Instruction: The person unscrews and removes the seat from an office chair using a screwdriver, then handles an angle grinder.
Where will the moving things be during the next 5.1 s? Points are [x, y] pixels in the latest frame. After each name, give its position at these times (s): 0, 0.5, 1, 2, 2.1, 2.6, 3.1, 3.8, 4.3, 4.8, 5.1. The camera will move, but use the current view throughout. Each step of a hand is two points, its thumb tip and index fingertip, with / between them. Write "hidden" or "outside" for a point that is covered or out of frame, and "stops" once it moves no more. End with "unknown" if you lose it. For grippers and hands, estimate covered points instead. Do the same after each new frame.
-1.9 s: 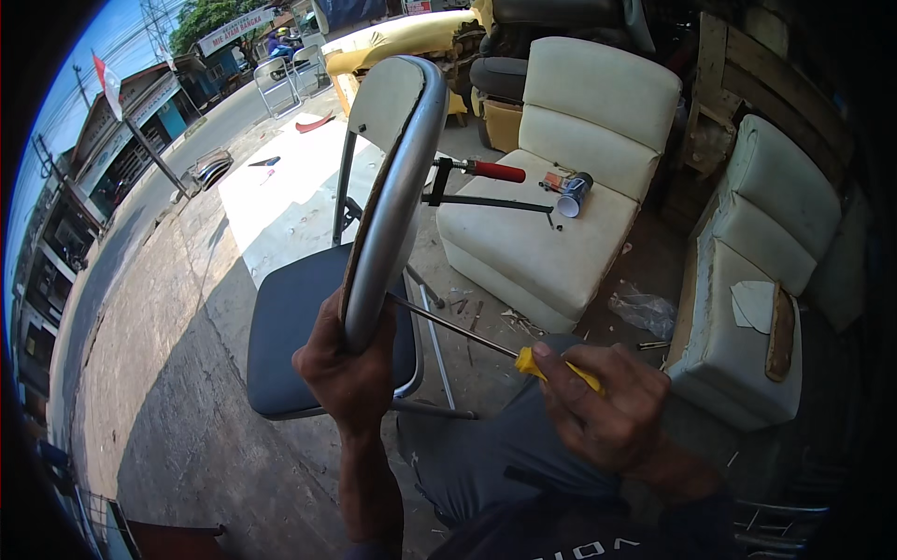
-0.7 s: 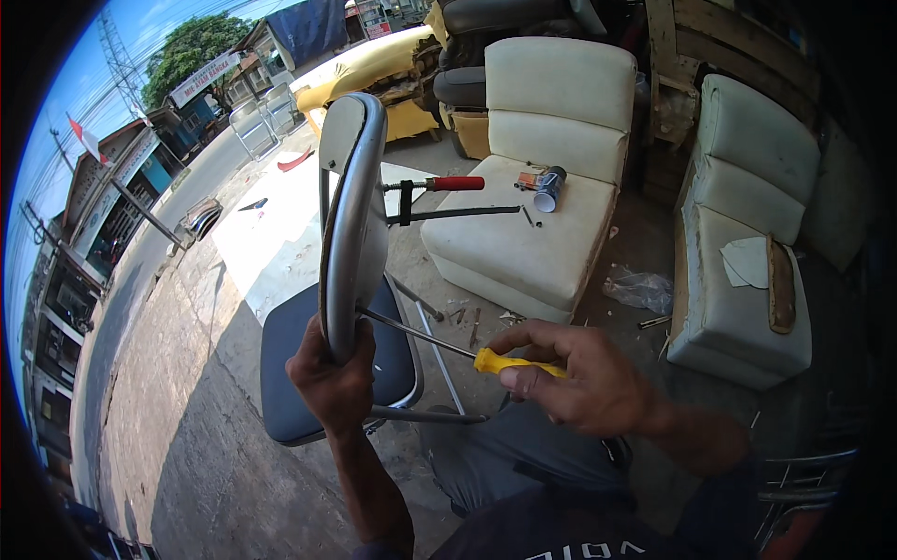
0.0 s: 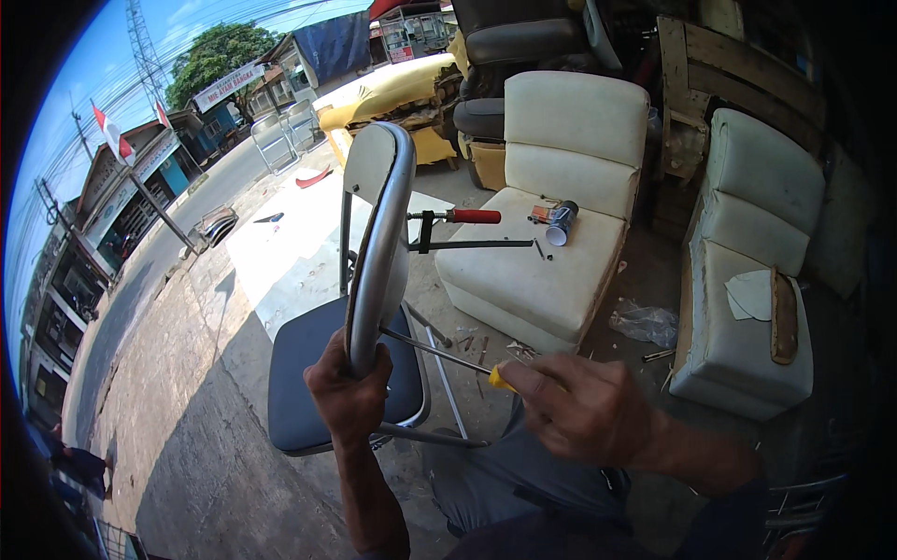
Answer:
yellow-handled screwdriver: [495, 374] [499, 367] [498, 369] [591, 336] [592, 341] [573, 338] [476, 314] [405, 292] [397, 278] [400, 267] [403, 268]
metal folding chair with black seat: [357, 308] [362, 312] [356, 315] [360, 307] [352, 313] [288, 346] [274, 350] [283, 379] [289, 373] [298, 362] [304, 359]
left hand: [382, 350]/[369, 323] [387, 355]/[373, 323] [382, 356]/[368, 328] [380, 352]/[366, 322] [349, 363]/[341, 341] [207, 418]/[201, 403] [283, 229]/[251, 211] [279, 275]/[264, 282] [287, 260]/[280, 281] [298, 252]/[289, 275] [300, 252]/[293, 275]
right hand: [529, 397]/[508, 371] [534, 394]/[500, 375] [527, 388]/[507, 350] [602, 364]/[598, 339] [599, 366]/[597, 342] [580, 359]/[578, 339] [495, 327]/[485, 309] [427, 306]/[408, 274] [421, 288]/[400, 263] [422, 282]/[399, 259] [416, 264]/[404, 273]

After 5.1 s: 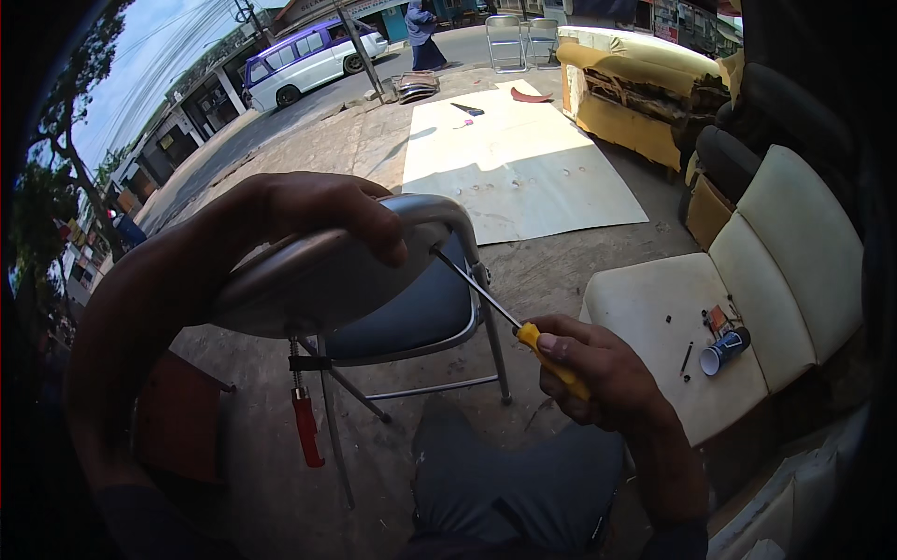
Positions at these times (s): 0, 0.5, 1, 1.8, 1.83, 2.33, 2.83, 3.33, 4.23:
yellow-handled screwdriver: [521, 329] [507, 334] [513, 328] [678, 301] [682, 304] [674, 366] [655, 431] [636, 439] [635, 454]
metal folding chair with black seat: [381, 298] [367, 303] [387, 289] [364, 295] stops
left hand: [382, 259]/[386, 248] [390, 257]/[396, 246] [395, 253]/[390, 223] [406, 474]/[444, 412] [434, 535]/[465, 481] [573, 506]/[591, 488] [617, 450]/[625, 426] [599, 450]/[602, 435] [595, 467]/[599, 448]
right hand: [536, 345]/[523, 328] [539, 356]/[539, 318] [521, 359]/[508, 325] [689, 309]/[688, 309] [689, 310]/[688, 311] [673, 376]/[681, 369] [627, 437]/[627, 436] [611, 442]/[606, 446] [601, 461]/[604, 452]

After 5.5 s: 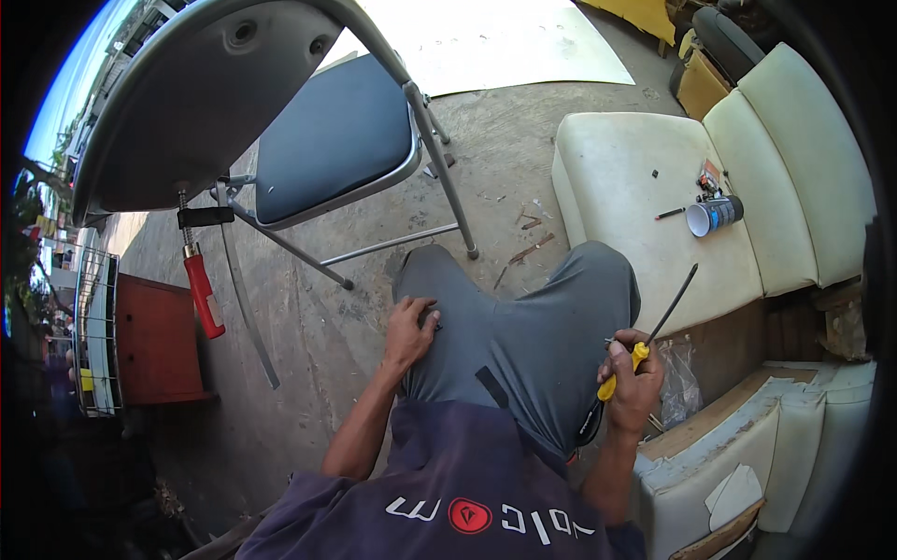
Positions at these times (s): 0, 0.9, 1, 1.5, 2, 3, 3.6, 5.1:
yellow-handled screwdriver: [643, 347] [324, 28] [311, 39] [316, 32] [394, 110] [470, 264] [371, 105] [358, 106]
metal folding chair with black seat: [287, 140] [263, 159] [254, 166] [222, 171] [102, 203] [102, 203] [102, 203] [185, 141]
small metal screw: [610, 340] hidden hidden hidden [308, 96] [362, 165] [285, 48] hidden
left hand: [432, 312]/[434, 304] outside/[219, 7] outside/[232, 16] outside [263, 127]/[294, 139] [327, 158]/[360, 153] [275, 64]/[293, 49] outside
right hand: [616, 348]/[617, 339] [276, 54]/[282, 53] [267, 60]/[273, 58] [273, 51]/[288, 44] [315, 116]/[327, 94] [492, 311]/[474, 259] [412, 159]/[387, 95] [405, 195]/[378, 100]

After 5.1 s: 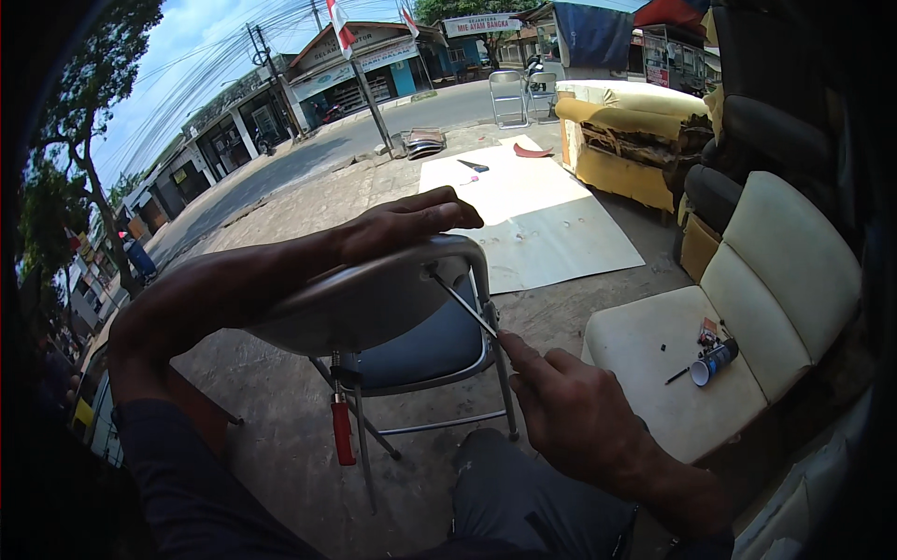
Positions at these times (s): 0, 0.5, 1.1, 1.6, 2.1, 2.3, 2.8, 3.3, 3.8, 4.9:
yellow-handled screwdriver: [499, 337] [512, 344] [527, 346] [523, 359] [530, 373] [526, 391] [534, 400] [534, 409] [527, 420] [526, 422]
metal folding chair with black seat: [399, 333] [393, 322] [378, 320] [390, 321] [386, 317] [384, 330] [392, 331] [393, 340] [403, 349] [405, 355]
left hand: [459, 205]/[478, 225] [478, 188]/[449, 227] [473, 181]/[446, 219] [479, 185]/[452, 220] [497, 194]/[473, 232] [495, 196]/[470, 238] [487, 196]/[459, 233] [472, 214]/[476, 248] [477, 219]/[497, 242] [454, 257]/[512, 231]
right hand: [523, 389]/[510, 336] [537, 386]/[509, 331] [550, 378]/[546, 351] [539, 393]/[547, 356] [539, 405]/[550, 355] [531, 421]/[537, 394] [537, 421]/[554, 387] [540, 443]/[540, 422] [535, 436]/[538, 404] [538, 456]/[548, 416]

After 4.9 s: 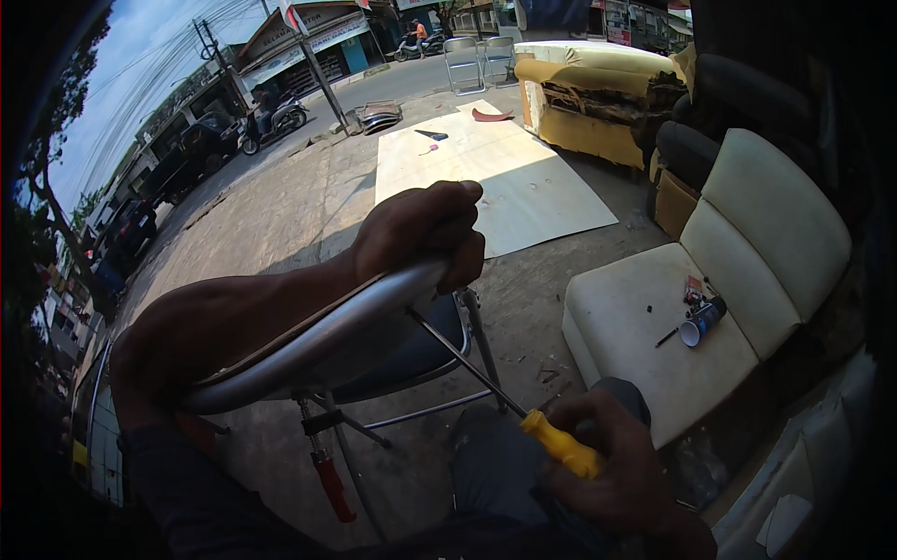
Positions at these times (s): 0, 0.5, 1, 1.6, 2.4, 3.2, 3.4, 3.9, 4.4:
yellow-handled screwdriver: [528, 419] [524, 419] [506, 428] [521, 419] [521, 414] [508, 399] [521, 413] [538, 414] [540, 389]
metal folding chair with black seat: [381, 357] [382, 357] [364, 360] [383, 356] [370, 363] [364, 322] stops
small black clip nut: hidden hidden hidden hidden hidden [393, 166] [393, 192] [396, 277] [406, 281]
left hand: [429, 237]/[498, 200] [450, 204]/[443, 235] [437, 188]/[408, 241] [456, 216]/[507, 222] [485, 196]/[479, 258] [401, 165]/[400, 166] [394, 204]/[392, 208] [387, 282]/[409, 271] [392, 286]/[410, 278]
right hand: [545, 455]/[553, 410] [544, 453]/[551, 409] [537, 461]/[534, 405] [528, 450]/[540, 406] [539, 452]/[530, 415] [522, 430]/[532, 394] [540, 434]/[531, 415] [558, 416]/[547, 414] [556, 406]/[565, 371]

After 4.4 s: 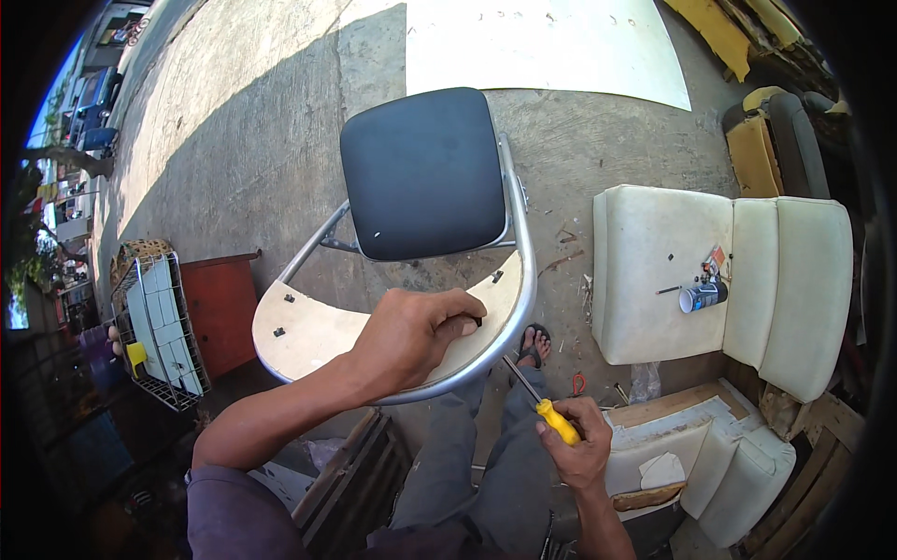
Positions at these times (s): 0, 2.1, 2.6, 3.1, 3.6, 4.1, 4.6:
left hand: [465, 329]/[480, 312] [478, 351]/[484, 316] [476, 349]/[483, 318] [478, 360]/[471, 295] [475, 361]/[472, 318] [476, 349]/[470, 327] [472, 349]/[468, 323]
right hand: [544, 423]/[560, 400] [547, 411]/[561, 385] [540, 427]/[533, 410] [552, 418]/[544, 399] [545, 414]/[556, 388] [551, 413]/[557, 391] [540, 410]/[541, 394]

